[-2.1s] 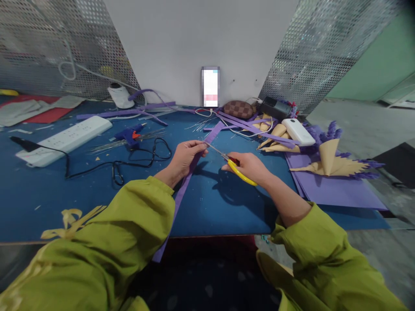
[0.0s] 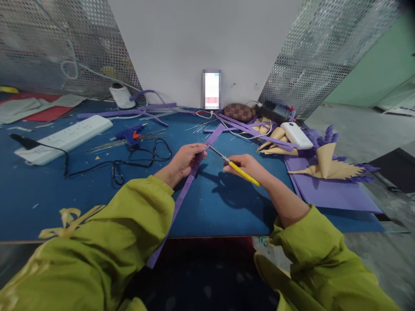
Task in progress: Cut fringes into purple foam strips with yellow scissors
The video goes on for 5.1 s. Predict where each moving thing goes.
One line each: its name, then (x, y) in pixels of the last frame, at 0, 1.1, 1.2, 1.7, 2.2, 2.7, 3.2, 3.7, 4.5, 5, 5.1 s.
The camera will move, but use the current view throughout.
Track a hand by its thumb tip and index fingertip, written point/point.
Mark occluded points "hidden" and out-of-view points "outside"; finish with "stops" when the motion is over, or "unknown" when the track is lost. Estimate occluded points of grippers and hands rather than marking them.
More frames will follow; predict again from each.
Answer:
right hand: (223, 170)/(227, 170) (222, 168)/(232, 169) (222, 168)/(232, 169) (223, 169)/(234, 170) (223, 169)/(233, 170) (222, 169)/(235, 171) (224, 170)/(228, 172) (223, 170)/(230, 169) (223, 169)/(236, 170) stops

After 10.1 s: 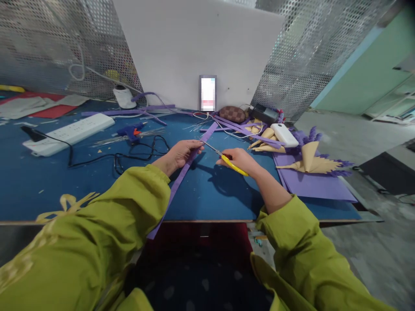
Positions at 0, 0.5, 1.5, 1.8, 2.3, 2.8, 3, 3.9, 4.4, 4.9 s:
long purple foam strip: (184, 171) (184, 171) (187, 171) (187, 172) (188, 168) (176, 163) stops
right hand: (216, 162)/(227, 165) (216, 163)/(227, 164) (216, 163)/(226, 163) (214, 164)/(224, 164) (212, 161)/(224, 163) (211, 163)/(214, 166) (213, 163)/(214, 163) (208, 160)/(209, 166) (207, 160)/(209, 166) (209, 167)/(211, 166)

